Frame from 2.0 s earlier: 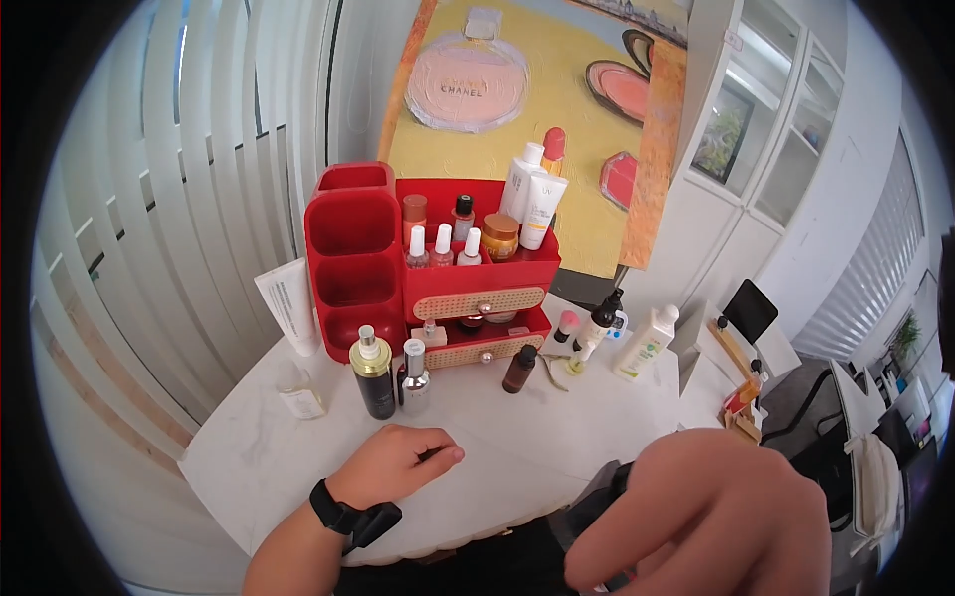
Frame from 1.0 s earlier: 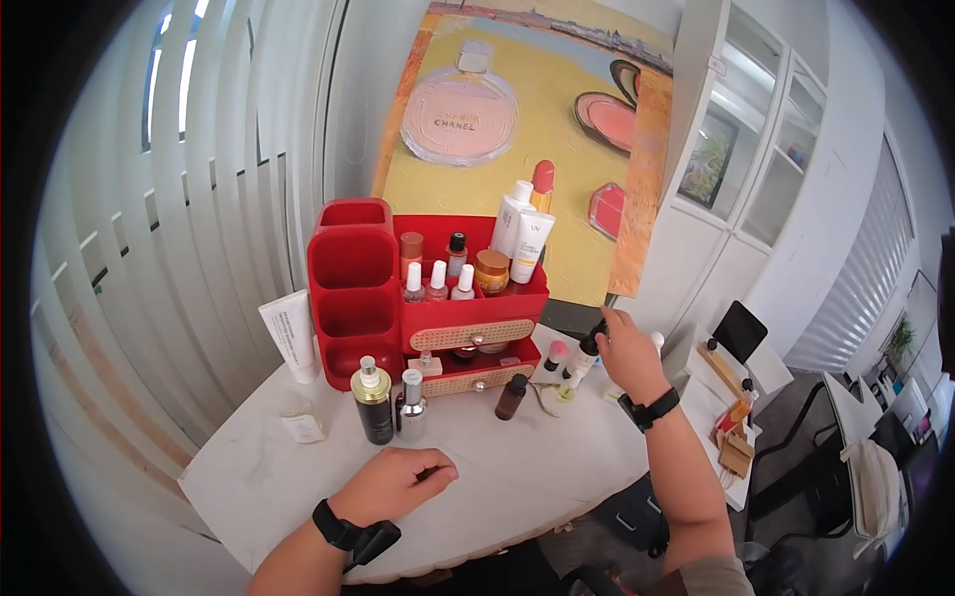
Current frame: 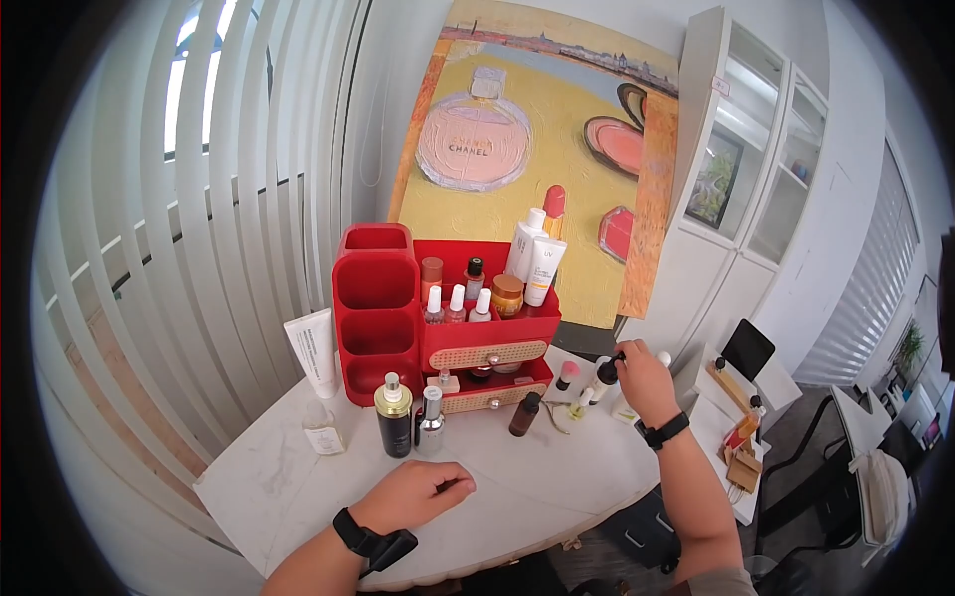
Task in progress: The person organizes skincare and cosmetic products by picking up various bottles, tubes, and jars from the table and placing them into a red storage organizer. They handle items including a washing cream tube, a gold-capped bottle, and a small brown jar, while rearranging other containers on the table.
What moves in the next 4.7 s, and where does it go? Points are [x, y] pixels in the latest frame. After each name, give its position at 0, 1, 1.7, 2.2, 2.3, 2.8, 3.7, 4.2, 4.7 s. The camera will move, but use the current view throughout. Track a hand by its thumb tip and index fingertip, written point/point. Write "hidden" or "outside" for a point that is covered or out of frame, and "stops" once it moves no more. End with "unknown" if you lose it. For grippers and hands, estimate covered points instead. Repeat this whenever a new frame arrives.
dark spray bottle with cream label: [601, 381] [612, 408] [536, 477] [460, 469] [460, 461] [472, 455] stops
left hand: [470, 490]/[469, 486] [470, 488]/[468, 486] [467, 479]/[451, 489] [464, 477]/[463, 441] [464, 480]/[462, 439] [472, 489]/[465, 448] stops
right hand: [620, 362]/[621, 353] [631, 389]/[638, 379] [552, 462]/[553, 444] [477, 454]/[466, 436] [478, 448]/[466, 431] [486, 448]/[475, 430] [481, 453]/[484, 428] stops

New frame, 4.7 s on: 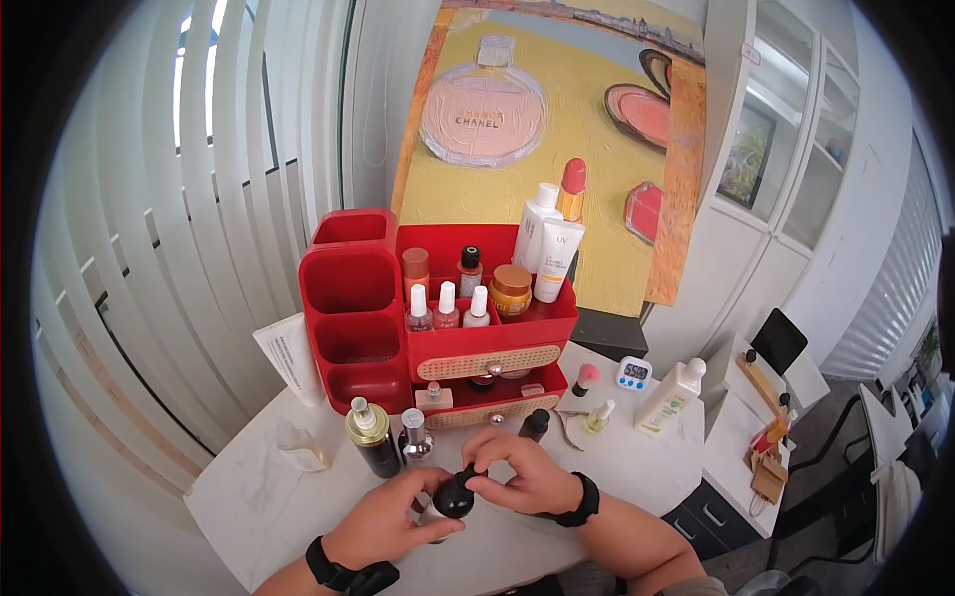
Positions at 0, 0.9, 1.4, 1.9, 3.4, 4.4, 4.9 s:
dark spray bottle with cream label: [451, 502] [450, 501] [451, 502] [448, 499] [445, 497] [444, 505] [270, 506]
left hand: [461, 530]/[446, 483] [464, 530]/[450, 483] [462, 530]/[450, 484] [462, 527]/[448, 481] [460, 524]/[448, 477] [458, 529]/[452, 484] [292, 527]/[268, 474]
right hand: [470, 487]/[477, 468] [468, 486]/[481, 466] [467, 487]/[483, 470] [473, 476]/[464, 462] [470, 477]/[475, 456] [513, 444]/[525, 419] [508, 443]/[525, 423]

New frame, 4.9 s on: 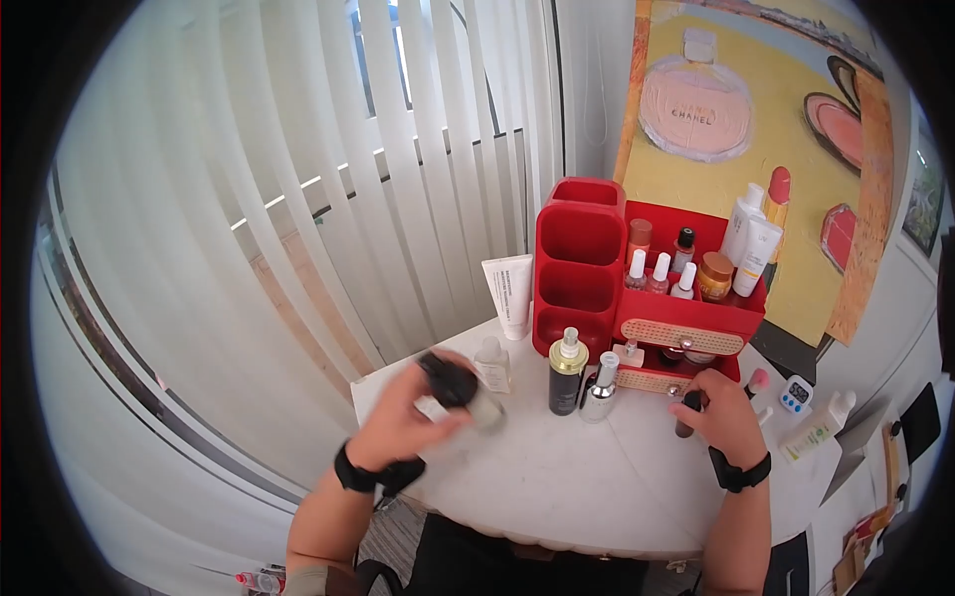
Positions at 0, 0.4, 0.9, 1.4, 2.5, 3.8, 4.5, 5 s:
dark spray bottle with cream label: [460, 392] [440, 312] [449, 320] [441, 320] stops
small brown bottle with black flip cap: [689, 413] [688, 414] [679, 411] [688, 389] [710, 390] stops
left hand: [470, 414]/[470, 366] [444, 316]/[436, 295] [449, 322]/[449, 297] [437, 316]/[436, 295] stops
right hand: [675, 413]/[695, 400] [676, 409]/[699, 397] [664, 428]/[678, 402] [697, 381]/[686, 376] [719, 376]/[701, 376] [726, 378]/[700, 378] [729, 379]/[704, 381] [732, 376]/[704, 391]

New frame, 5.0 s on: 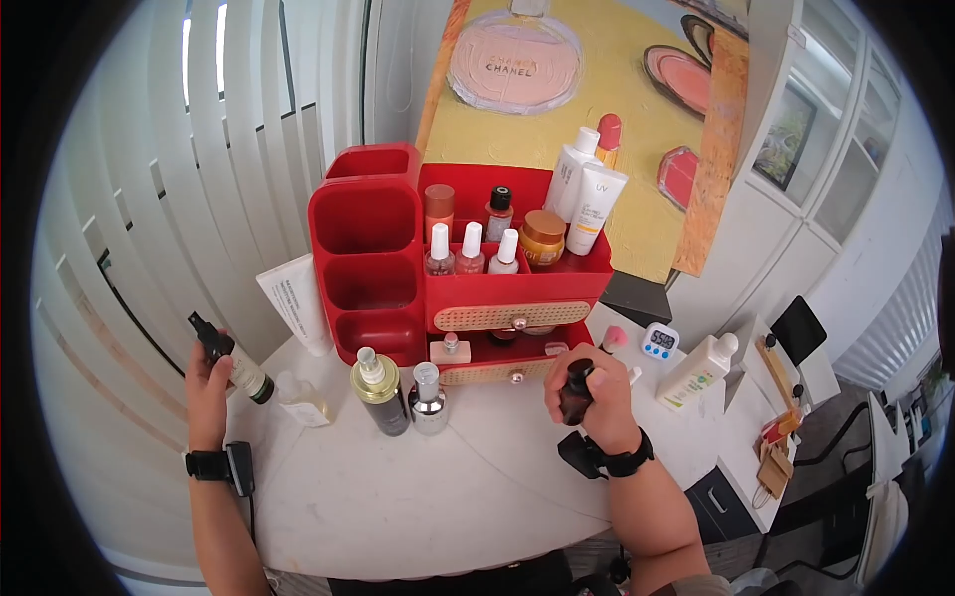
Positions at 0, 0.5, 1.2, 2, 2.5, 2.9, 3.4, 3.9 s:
right hand: [593, 365]/[558, 384] [583, 357]/[552, 396] [601, 350]/[549, 341] [554, 380]/[559, 323] [539, 385]/[554, 327] [548, 382]/[563, 346] [594, 357]/[563, 335] [596, 363]/[565, 337]

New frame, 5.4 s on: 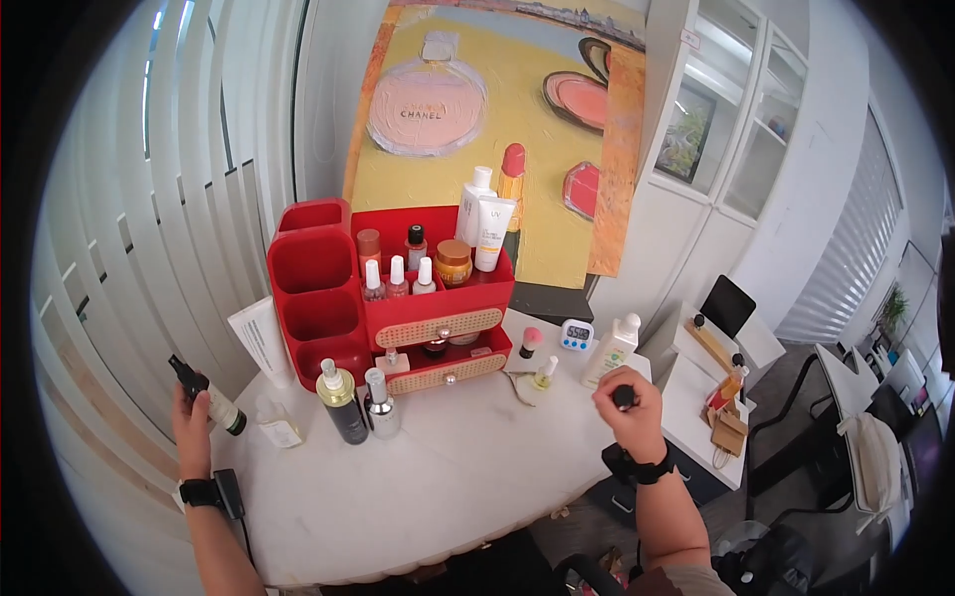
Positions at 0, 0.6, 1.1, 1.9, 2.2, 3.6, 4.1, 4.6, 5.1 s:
dark spray bottle with cream label: [209, 398] [207, 398] [206, 397] [206, 398] [206, 397] [196, 444] [431, 462] [435, 457] [428, 448]
small brown bottle with black flip cap: [624, 399] [582, 402] [586, 402] [574, 384] [570, 378] stops
left hand: [201, 393]/[195, 373] [200, 392]/[197, 375] [196, 391]/[194, 373] [196, 392]/[192, 373] [197, 392]/[193, 374] [204, 453]/[165, 394] [442, 481]/[427, 438] [447, 478]/[432, 445] [443, 473]/[431, 436]
right hand: [590, 398]/[598, 392] [574, 397]/[575, 385] [581, 417]/[592, 382] [572, 399]/[580, 394] [567, 390]/[574, 387] [529, 422]/[558, 428] [462, 384]/[455, 390] [456, 402]/[446, 402] [441, 431]/[425, 407]

